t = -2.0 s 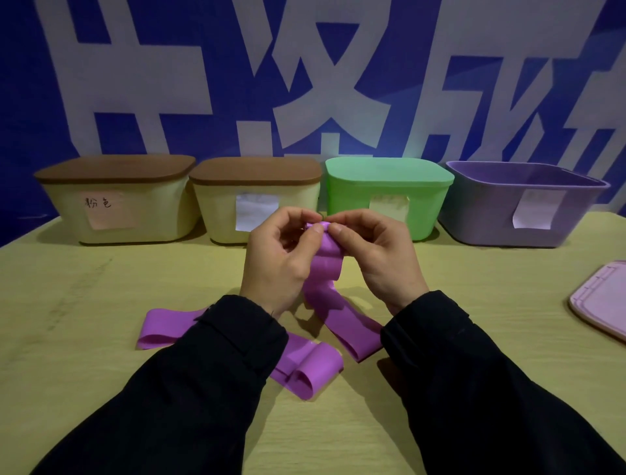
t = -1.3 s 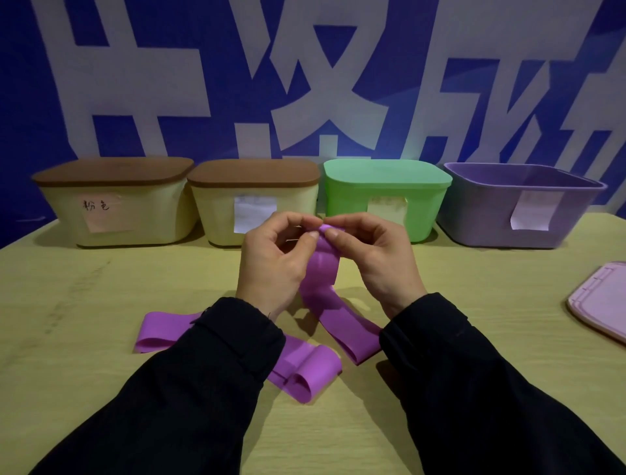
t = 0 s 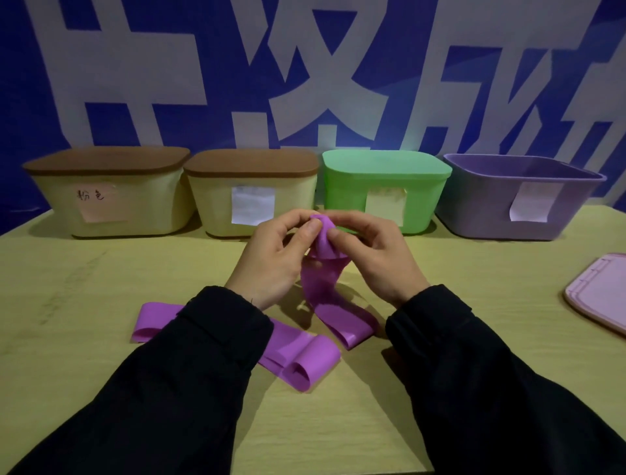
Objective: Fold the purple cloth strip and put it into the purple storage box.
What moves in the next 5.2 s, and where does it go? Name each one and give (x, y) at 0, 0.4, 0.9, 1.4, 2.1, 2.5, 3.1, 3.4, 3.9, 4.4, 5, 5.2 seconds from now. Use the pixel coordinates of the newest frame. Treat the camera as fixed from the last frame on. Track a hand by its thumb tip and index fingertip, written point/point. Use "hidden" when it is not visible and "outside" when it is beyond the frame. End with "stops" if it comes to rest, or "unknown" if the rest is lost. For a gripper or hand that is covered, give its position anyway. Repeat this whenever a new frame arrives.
purple cloth strip: (321, 279) (348, 272) (348, 263) (349, 257) (345, 257) (344, 258) (344, 257) (345, 254) (344, 253) (341, 258) (344, 255) (340, 258)
left hand: (315, 221)/(331, 225) (321, 227)/(322, 211) (323, 230)/(325, 212) (318, 230)/(330, 212) (314, 229)/(324, 213) (315, 237)/(330, 217) (321, 240)/(328, 218) (326, 247)/(329, 214) (320, 238)/(328, 213) (314, 233)/(325, 211) (315, 224)/(321, 210) (312, 223)/(322, 209)
right hand: (329, 232)/(319, 216) (332, 226)/(334, 221) (329, 228)/(320, 221) (327, 227)/(331, 221) (330, 228)/(331, 228) (324, 230)/(331, 231) (327, 232)/(331, 228) (329, 229)/(332, 226) (330, 232)/(331, 224) (323, 234)/(330, 233) (327, 230)/(330, 230) (326, 232)/(326, 228)

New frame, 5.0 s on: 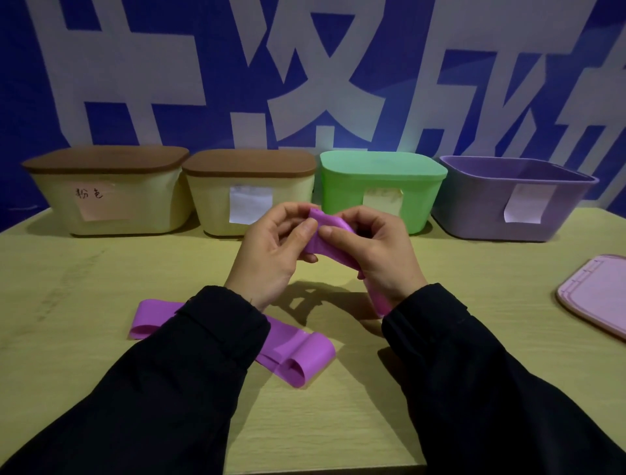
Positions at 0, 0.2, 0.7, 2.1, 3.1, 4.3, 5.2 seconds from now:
purple cloth strip: (339, 254) (335, 257) (330, 251) (313, 237) (314, 247) (320, 248) (327, 252)
left hand: (311, 223)/(317, 209) (309, 222)/(318, 208) (299, 220)/(314, 208) (287, 206)/(286, 195) (298, 206)/(290, 195) (292, 207)/(303, 195) (299, 213)/(314, 203)
right hand: (323, 229)/(326, 229) (322, 231)/(322, 227) (323, 228)/(320, 225) (310, 247)/(308, 247) (313, 234)/(309, 242) (312, 233)/(309, 225) (314, 232)/(318, 232)

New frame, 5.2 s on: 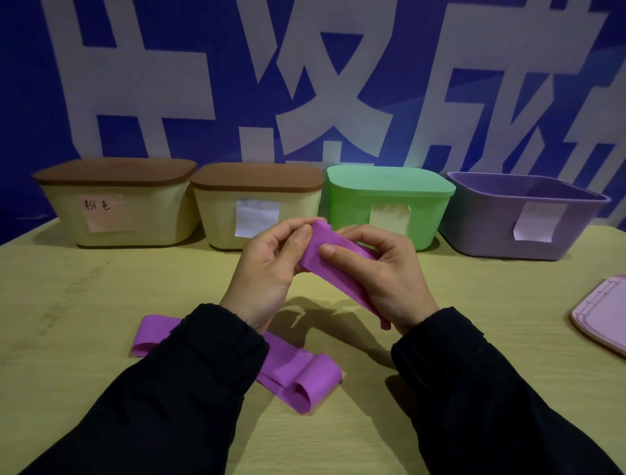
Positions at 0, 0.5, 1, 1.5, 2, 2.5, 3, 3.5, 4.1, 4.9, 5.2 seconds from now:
purple cloth strip: (335, 270) (332, 272) (327, 259) (331, 257) (335, 266) (326, 260) (333, 255) (325, 258) (322, 256) (322, 259) (328, 245)
left hand: (307, 230)/(323, 220) (309, 233)/(314, 218) (303, 226)/(314, 219) (310, 234)/(322, 224) (320, 246)/(330, 222) (311, 236)/(318, 221) (315, 237)/(313, 209) (306, 235)/(316, 218) (318, 239)/(314, 218) (312, 237)/(320, 221) (317, 238)/(309, 209)
right hand: (322, 250)/(326, 250) (319, 258)/(320, 252) (331, 243)/(331, 260) (338, 240)/(336, 247) (327, 245)/(336, 247) (327, 254)/(334, 254) (337, 247)/(344, 248) (328, 252)/(323, 243) (326, 253)/(319, 234) (324, 251)/(320, 239) (338, 246)/(343, 231)

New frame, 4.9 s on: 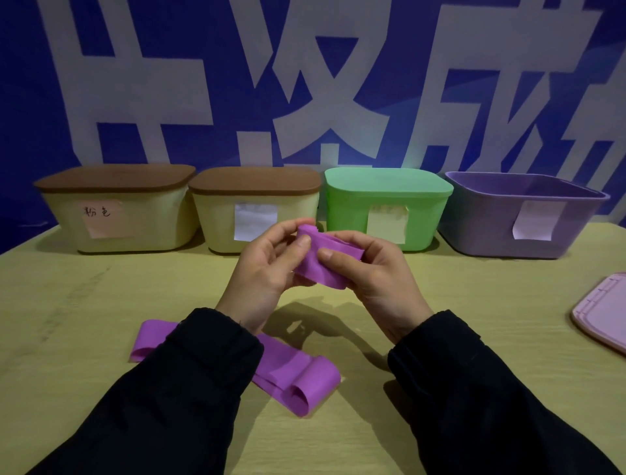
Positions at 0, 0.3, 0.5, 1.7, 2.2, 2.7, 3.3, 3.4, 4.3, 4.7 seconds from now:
purple cloth strip: (319, 261) (325, 248) (321, 247) (322, 252) (326, 248) (318, 245) (315, 247) (317, 247) (323, 246) (417, 209)
left hand: (308, 240)/(316, 224) (313, 241)/(305, 212) (309, 234)/(298, 217) (315, 245)/(314, 226) (313, 241)/(315, 216) (315, 241)/(313, 217) (318, 246)/(315, 217) (320, 249)/(322, 222) (317, 245)/(324, 233) (411, 210)/(413, 192)
right hand: (320, 254)/(316, 241) (334, 248)/(339, 233) (336, 244)/(332, 231) (330, 249)/(320, 248) (334, 244)/(330, 243) (330, 251)/(329, 247) (330, 252)/(329, 248) (333, 250)/(334, 248) (329, 255)/(342, 253) (429, 218)/(429, 209)

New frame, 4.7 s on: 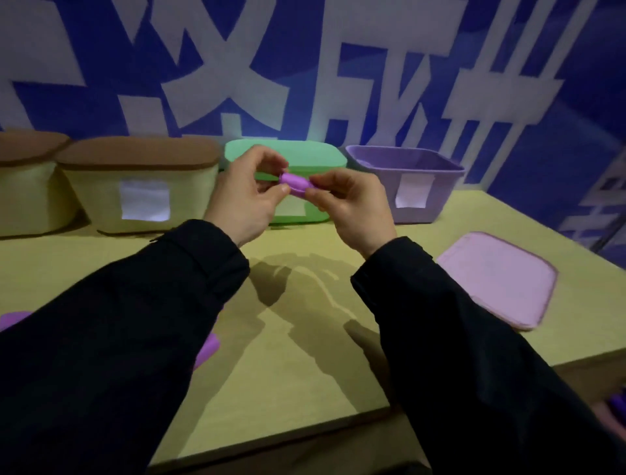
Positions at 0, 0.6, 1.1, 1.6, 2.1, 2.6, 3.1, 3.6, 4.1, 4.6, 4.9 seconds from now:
purple cloth strip: (206, 348) (206, 348) (206, 348) (168, 302) (167, 293) (227, 296) (216, 298) (222, 299) (222, 298) (212, 300) (212, 297)
left hand: (290, 184)/(290, 167) (366, 168)/(370, 159) (280, 195)/(284, 203) (52, 311)/(18, 337) (124, 221)/(130, 197) (196, 212)/(200, 203) (199, 218)/(198, 212) (195, 218)/(193, 214) (192, 215)/(193, 206) stops
right hand: (306, 191)/(309, 183) (392, 154)/(394, 157) (285, 188)/(289, 191) (119, 272)/(127, 277) (157, 252)/(130, 212) (219, 210)/(217, 210) (209, 216)/(200, 215) (209, 213)/(215, 200) (204, 219)/(198, 208) (202, 219)/(200, 207) (205, 217)/(203, 210)

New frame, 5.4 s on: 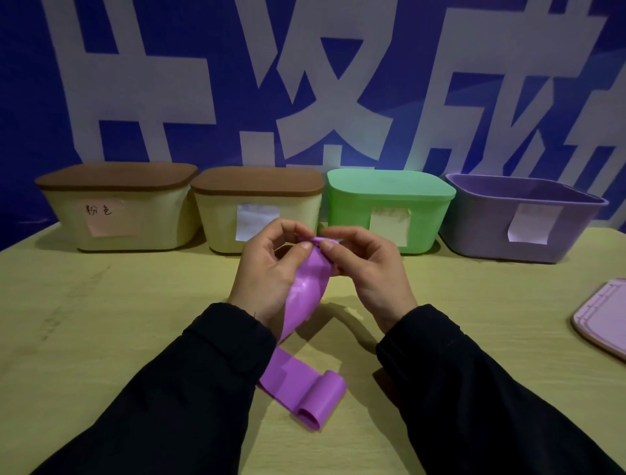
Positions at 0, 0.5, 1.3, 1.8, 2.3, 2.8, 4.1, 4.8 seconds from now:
purple cloth strip: (292, 322) (288, 321) (284, 327) (287, 331) (292, 329) (299, 323) (339, 275) (344, 272)
left hand: (307, 245)/(313, 239) (313, 243)/(312, 231) (310, 240)/(316, 227) (312, 243)/(318, 228) (308, 239)/(308, 225) (312, 236)/(306, 222) (316, 245)/(322, 232) (318, 239)/(313, 227)
right hand: (326, 246)/(322, 234) (326, 246)/(320, 236) (324, 247)/(325, 237) (327, 242)/(324, 234) (327, 242)/(325, 233) (329, 239)/(326, 230) (323, 248)/(320, 249) (331, 244)/(323, 235)

